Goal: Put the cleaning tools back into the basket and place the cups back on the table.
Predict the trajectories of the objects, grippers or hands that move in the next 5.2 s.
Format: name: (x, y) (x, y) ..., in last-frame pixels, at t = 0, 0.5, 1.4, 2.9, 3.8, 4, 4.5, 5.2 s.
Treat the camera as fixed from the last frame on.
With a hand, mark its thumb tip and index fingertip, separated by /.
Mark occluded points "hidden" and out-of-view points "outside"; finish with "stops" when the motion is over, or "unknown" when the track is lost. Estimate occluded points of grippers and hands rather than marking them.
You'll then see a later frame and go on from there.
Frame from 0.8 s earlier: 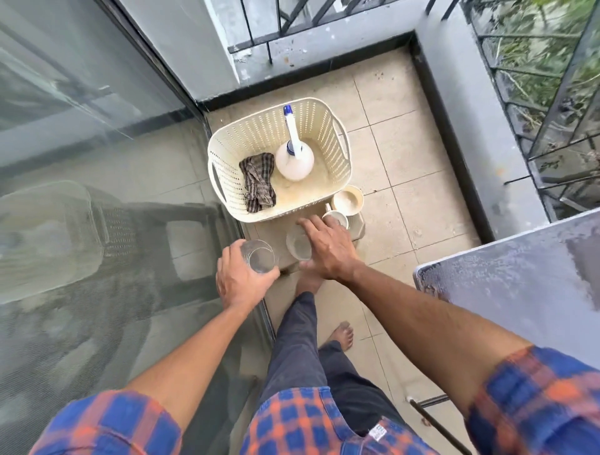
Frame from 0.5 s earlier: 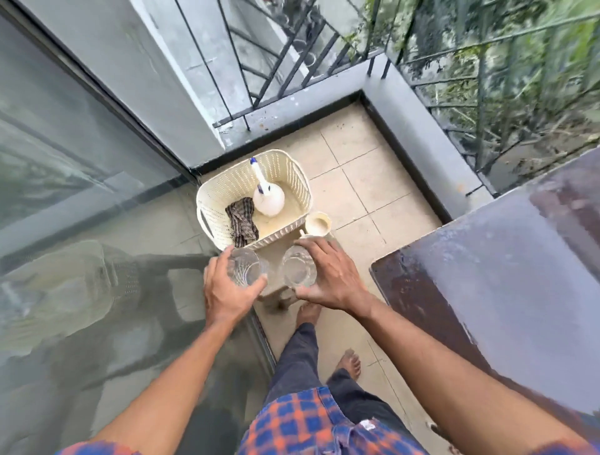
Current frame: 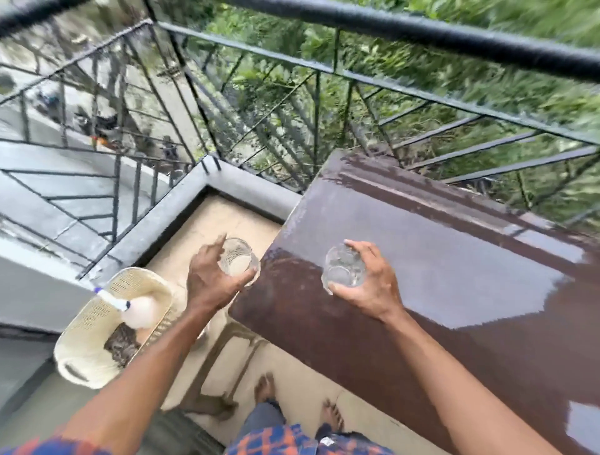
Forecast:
clear drinking glass: (238, 260) (349, 200) (366, 169) (362, 171) stops
clear drinking glass: (343, 268) (440, 231) (408, 185) stops
small white cup: (202, 322) (202, 322) (202, 322) (202, 322) (202, 326) (198, 331) (173, 322) (329, 241)
cream-colored cup: (204, 304) (204, 304) (204, 304) (204, 304) (206, 307) (209, 310) (208, 272) (424, 274)
left hand: (256, 269)/(226, 234) (363, 210)/(346, 177) (377, 176)/(365, 152) (171, 389)/(170, 389) (210, 324)/(194, 325) (209, 329)/(195, 330) (188, 322)/(169, 316) (346, 248)/(331, 240)
right hand: (331, 286)/(344, 245) (425, 235)/(456, 207) (395, 186)/(423, 166) (258, 319)/(252, 318) (197, 319)/(193, 295) (202, 320)/(197, 298) (196, 287)/(196, 254) (414, 282)/(435, 256)

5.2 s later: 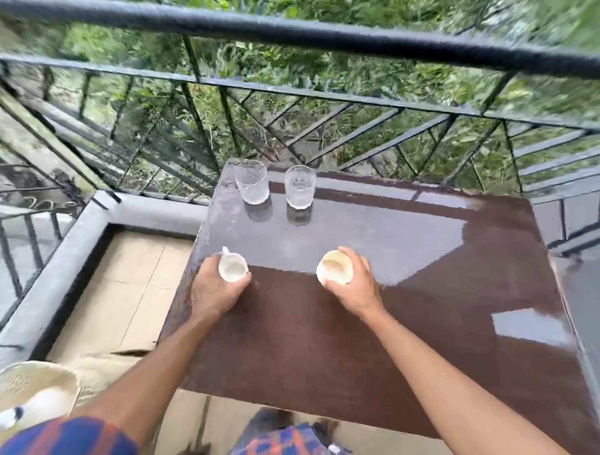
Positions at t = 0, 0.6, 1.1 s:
small white cup: (232, 267) (339, 212) (354, 193)
cream-colored cup: (335, 268) (383, 207) (397, 195)
left hand: (251, 271)/(234, 266) (347, 224)/(336, 207) (363, 203)/(350, 184)
right hand: (324, 282)/(338, 250) (372, 221)/(391, 199) (384, 206)/(406, 188)

